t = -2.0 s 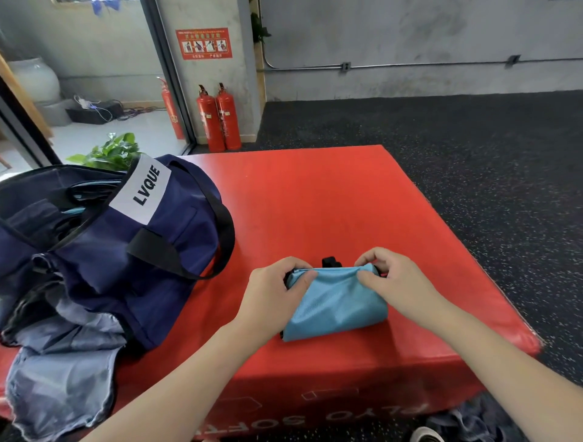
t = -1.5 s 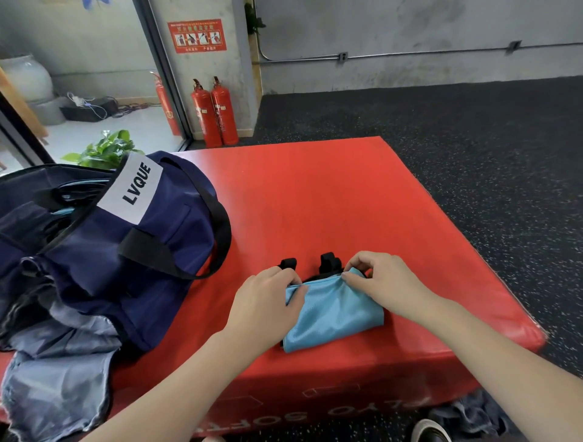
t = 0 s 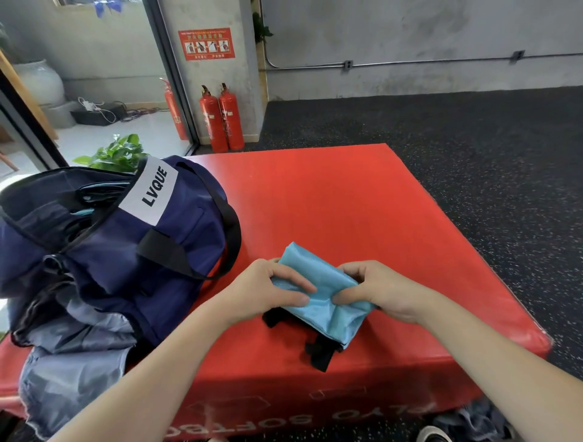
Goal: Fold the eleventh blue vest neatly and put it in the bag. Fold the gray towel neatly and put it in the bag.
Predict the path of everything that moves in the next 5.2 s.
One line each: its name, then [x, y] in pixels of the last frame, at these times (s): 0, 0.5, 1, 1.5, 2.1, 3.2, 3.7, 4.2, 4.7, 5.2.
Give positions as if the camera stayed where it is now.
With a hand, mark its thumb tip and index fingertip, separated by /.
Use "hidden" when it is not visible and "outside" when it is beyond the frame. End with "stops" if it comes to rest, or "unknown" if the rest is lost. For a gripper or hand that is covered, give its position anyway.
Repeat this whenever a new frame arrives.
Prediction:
light blue vest: [321, 297] [278, 266] [167, 265] [18, 137] [95, 181] hidden hidden hidden hidden hidden
navy duffel bag: [111, 257] [111, 257] [111, 257] [111, 257] [111, 257] [69, 240] [92, 258] [175, 206] stops
gray towel with plaid band: [478, 423] [478, 423] [478, 423] [478, 423] [478, 423] [478, 423] [478, 423] [478, 423] [478, 423] [505, 414]
left hand: [308, 302]/[315, 290] [261, 271]/[266, 256] [168, 290]/[148, 256] outside [51, 179]/[48, 183] outside [31, 176]/[44, 175] [444, 276]/[439, 265] outside/[579, 436] outside
right hand: [336, 303]/[327, 290] [316, 270]/[328, 246] [212, 270]/[201, 251] [54, 150]/[57, 126] [116, 175]/[145, 177] [139, 148]/[157, 161] [173, 165]/[188, 155] [467, 308]/[465, 293] outside outside

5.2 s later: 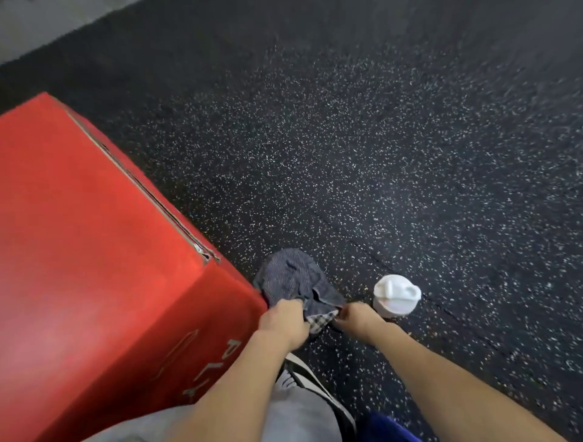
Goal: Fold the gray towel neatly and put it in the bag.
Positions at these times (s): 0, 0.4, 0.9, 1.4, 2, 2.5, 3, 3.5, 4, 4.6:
gray towel with plaid band: [299, 287] [295, 285] [289, 288] [248, 377] hidden hidden hidden hidden outside [4, 285]
left hand: [307, 320]/[301, 316] [302, 313]/[296, 308] [289, 302]/[286, 284] [105, 211]/[80, 117] unknown
right hand: [338, 317]/[344, 326] [336, 324]/[339, 319] [318, 275]/[311, 274] [124, 183]/[81, 130] unknown

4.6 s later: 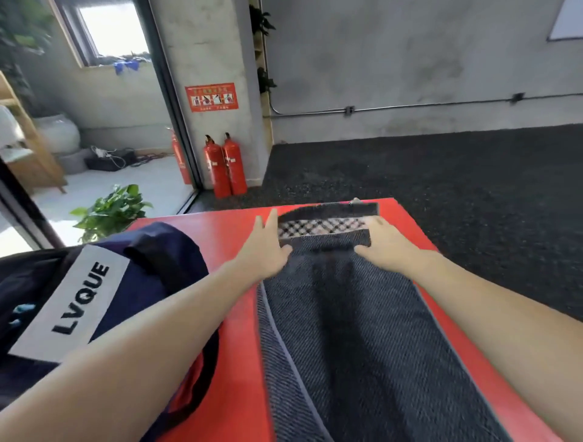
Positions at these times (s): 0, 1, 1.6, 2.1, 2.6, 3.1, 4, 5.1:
gray towel with plaid band: [351, 337] [369, 405] [375, 428] outside outside hidden [339, 428] [336, 401]
left hand: [289, 248]/[274, 212] outside outside outside outside unknown
right hand: [356, 248]/[360, 222] outside outside outside outside unknown

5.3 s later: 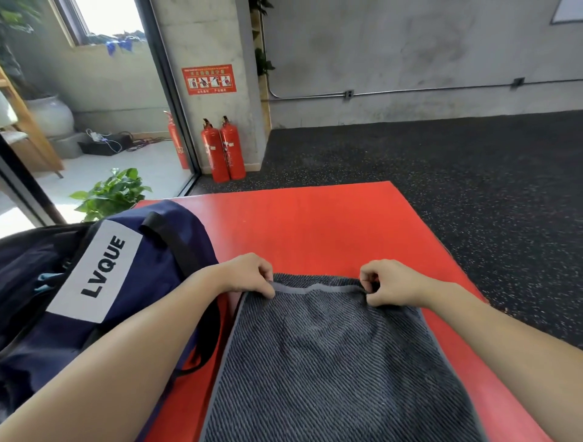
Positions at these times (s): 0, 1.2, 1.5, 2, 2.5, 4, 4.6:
gray towel with plaid band: [332, 360] [323, 365] [332, 357] [374, 435] outside [357, 387] [353, 404]
left hand: [270, 296]/[266, 291] [268, 284]/[264, 275] [262, 263]/[248, 258] [266, 281]/[239, 278] unknown
right hand: [374, 300]/[372, 293] [301, 301]/[318, 293] [343, 285]/[361, 284] [512, 312]/[515, 305] outside [464, 410]/[451, 395] outside

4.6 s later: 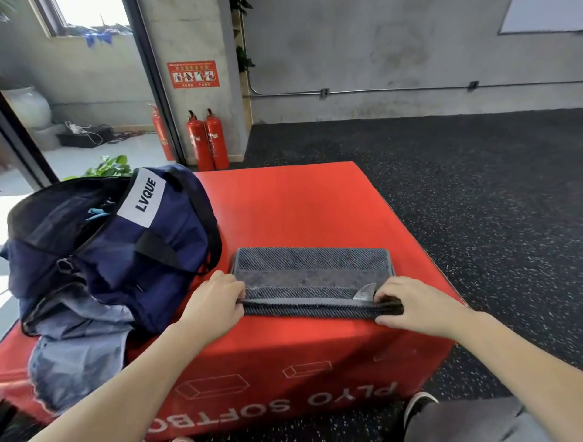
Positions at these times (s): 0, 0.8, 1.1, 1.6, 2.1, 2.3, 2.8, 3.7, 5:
gray towel with plaid band: [312, 283] [315, 271] [320, 262] [288, 261] [286, 263] [287, 276] [291, 286] [298, 287] [301, 289]
left hand: [237, 310]/[238, 305] [257, 294]/[244, 279] [277, 269]/[256, 249] [267, 279]/[261, 276] [294, 332]/[285, 286] [288, 365]/[284, 300] [289, 376]/[281, 320] [274, 257]/[275, 260] [278, 261]/[286, 250]
right hand: [377, 319]/[376, 303] [369, 314]/[368, 301] [374, 308]/[358, 290] [273, 332]/[268, 308] [314, 333]/[312, 296] [326, 345]/[318, 315] [327, 316]/[331, 318] [314, 264]/[314, 258] [309, 252]/[319, 250]

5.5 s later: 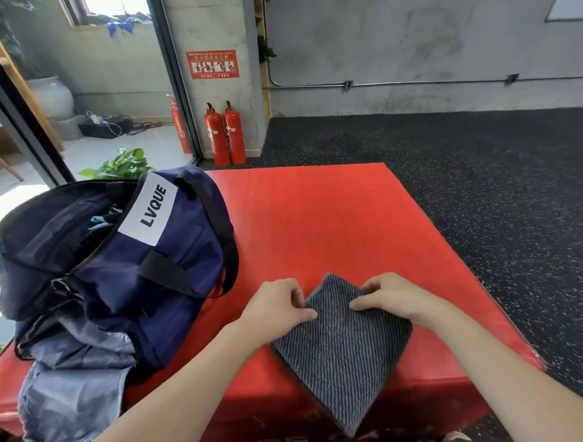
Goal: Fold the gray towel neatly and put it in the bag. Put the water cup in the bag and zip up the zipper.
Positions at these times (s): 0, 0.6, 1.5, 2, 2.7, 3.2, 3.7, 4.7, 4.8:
navy duffel bag: [114, 272] [114, 272] [114, 272] [114, 272] [113, 268] [127, 204] [350, 255] [379, 296] [379, 296]
gray towel with plaid band: [342, 346] [322, 323] [80, 228] [130, 216] [323, 215] stops
left hand: [317, 313]/[301, 306] [304, 303]/[321, 300] [8, 229]/outside [93, 220]/[100, 191] [11, 209]/[24, 214] outside [239, 149]/[237, 166] outside outside
right hand: [348, 306]/[354, 303] [342, 292]/[353, 272] [92, 226]/[65, 203] [124, 208]/[136, 192] [157, 186]/[176, 181] [237, 93]/[254, 85] [374, 117]/[380, 75] outside outside

